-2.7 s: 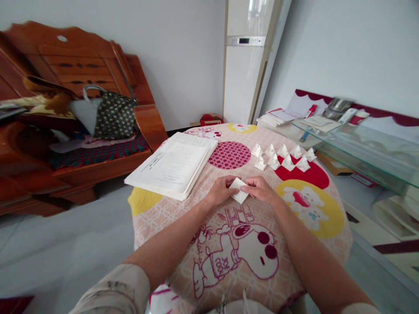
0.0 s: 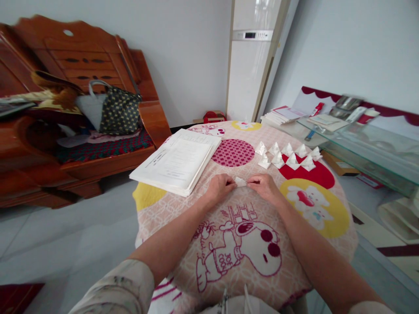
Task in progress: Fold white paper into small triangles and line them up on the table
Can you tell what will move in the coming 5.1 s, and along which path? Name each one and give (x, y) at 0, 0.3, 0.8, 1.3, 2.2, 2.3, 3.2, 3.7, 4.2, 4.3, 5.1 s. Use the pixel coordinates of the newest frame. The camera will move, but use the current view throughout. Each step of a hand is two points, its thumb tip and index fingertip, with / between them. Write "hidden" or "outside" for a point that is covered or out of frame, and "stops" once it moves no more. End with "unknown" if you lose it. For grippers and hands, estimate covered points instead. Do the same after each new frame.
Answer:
left hand: (234, 185)/(234, 190) (233, 183)/(230, 190) (232, 183)/(229, 189) (232, 184)/(229, 187) (235, 183)/(242, 184) (237, 185)/(242, 185) (238, 186)/(241, 186) (229, 185)/(239, 184) (226, 182)/(238, 184) (226, 182)/(238, 184) (223, 183)/(237, 184)
right hand: (249, 184)/(247, 188) (247, 183)/(251, 187) (247, 182)/(251, 186) (247, 182)/(251, 187) (248, 182)/(250, 187) (248, 182)/(249, 187) (256, 182)/(253, 183) (240, 185)/(240, 185) (238, 186)/(239, 186) (237, 186)/(239, 186) (232, 186)/(237, 184)

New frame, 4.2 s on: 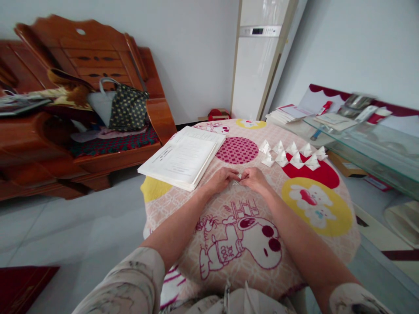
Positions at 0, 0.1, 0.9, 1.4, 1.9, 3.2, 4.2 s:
left hand: (230, 179)/(241, 181) (229, 179)/(241, 181) (226, 179)/(240, 181) (230, 177)/(239, 179) (238, 178)/(236, 179) (244, 168)/(243, 165) (247, 171)/(248, 173)
right hand: (241, 183)/(242, 183) (240, 183)/(242, 183) (235, 183)/(240, 181) (244, 182)/(247, 183) (248, 176)/(250, 177) (247, 170)/(250, 180) (245, 169)/(247, 177)

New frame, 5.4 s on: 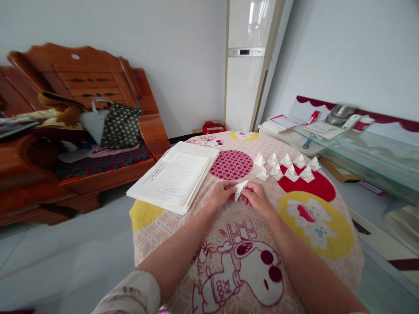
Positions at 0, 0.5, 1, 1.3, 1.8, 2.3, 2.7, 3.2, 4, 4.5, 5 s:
small folded white paper: (240, 188) (241, 188) (238, 191) (238, 192) (238, 194) (238, 197) (236, 194) (236, 194) (241, 187) (238, 191) (238, 197)
left hand: (239, 189)/(241, 186) (241, 185)/(241, 187) (239, 185)/(240, 190) (238, 187)/(239, 191) (239, 187)/(237, 195) (242, 188)/(236, 198) (237, 186)/(231, 194) (238, 186)/(233, 193) (238, 182)/(235, 192) (238, 183)/(234, 194) (240, 188)/(236, 198)
right hand: (241, 190)/(240, 194) (243, 190)/(245, 194) (244, 191)/(236, 188) (243, 191)/(238, 189) (243, 189)/(241, 194) (241, 191)/(243, 197) (238, 193)/(239, 200) (236, 197)/(239, 204) (241, 190)/(244, 198) (237, 195)/(243, 205) (241, 193)/(245, 202)

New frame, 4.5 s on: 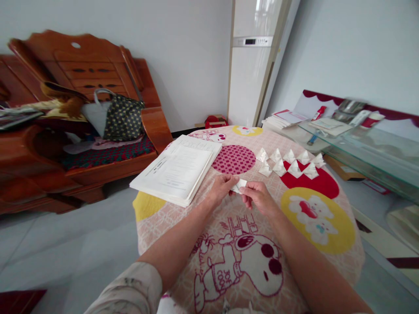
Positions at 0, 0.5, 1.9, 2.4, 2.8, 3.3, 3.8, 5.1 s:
small folded white paper: (240, 186) (240, 192) (244, 194) (243, 194) (243, 194) (244, 194) (244, 188) (247, 190)
left hand: (240, 177)/(236, 188) (242, 183)/(238, 192) (238, 193)/(240, 196) (239, 191)/(236, 195) (239, 191)/(236, 195) (240, 190)/(239, 190) (241, 185)/(236, 189) (247, 188)/(242, 190)
right hand: (239, 190)/(244, 199) (243, 188)/(247, 196) (250, 195)/(250, 200) (248, 192)/(251, 198) (248, 192)/(251, 197) (248, 192)/(250, 195) (249, 189)/(249, 192) (250, 187)/(250, 190)

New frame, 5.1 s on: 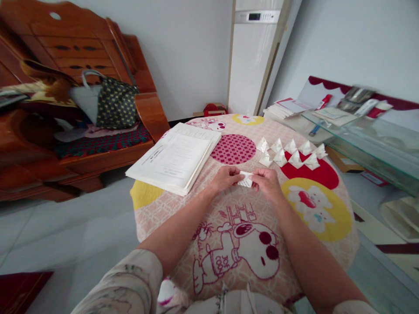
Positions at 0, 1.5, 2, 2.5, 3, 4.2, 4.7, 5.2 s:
small folded white paper: (246, 180) (248, 179) (243, 171) (242, 172) (239, 182) stops
left hand: (246, 177)/(241, 179) (243, 183)/(246, 179) (244, 173)/(238, 173) (239, 177)/(238, 175) (230, 182)/(236, 183) (234, 182)/(235, 185) (235, 178)/(228, 183) (235, 178)/(229, 183)
right hand: (249, 176)/(250, 180) (250, 176)/(251, 181) (243, 179)/(245, 182) (246, 178)/(246, 181) (248, 184)/(242, 187) (244, 184)/(246, 192) (244, 181)/(247, 188) (243, 181)/(248, 188)

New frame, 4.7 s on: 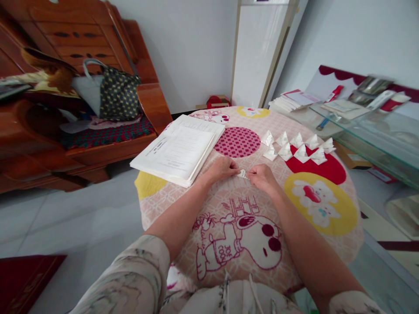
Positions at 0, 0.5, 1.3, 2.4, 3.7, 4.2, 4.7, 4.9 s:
small folded white paper: (243, 174) (243, 174) (245, 172) (245, 167) (248, 172) (247, 172) (251, 168) (251, 167)
left hand: (238, 171)/(231, 176) (238, 171)/(232, 176) (242, 172)/(239, 174) (248, 167)/(241, 169) (245, 177)/(242, 180) (246, 177)/(242, 180) (244, 172)/(241, 175) (250, 171)/(245, 176)
right hand: (247, 175)/(250, 182) (247, 175)/(251, 182) (247, 176)/(249, 180) (250, 165)/(251, 175) (249, 172)/(253, 179) (249, 172)/(253, 179) (250, 168)/(254, 176) (251, 168)/(254, 176)

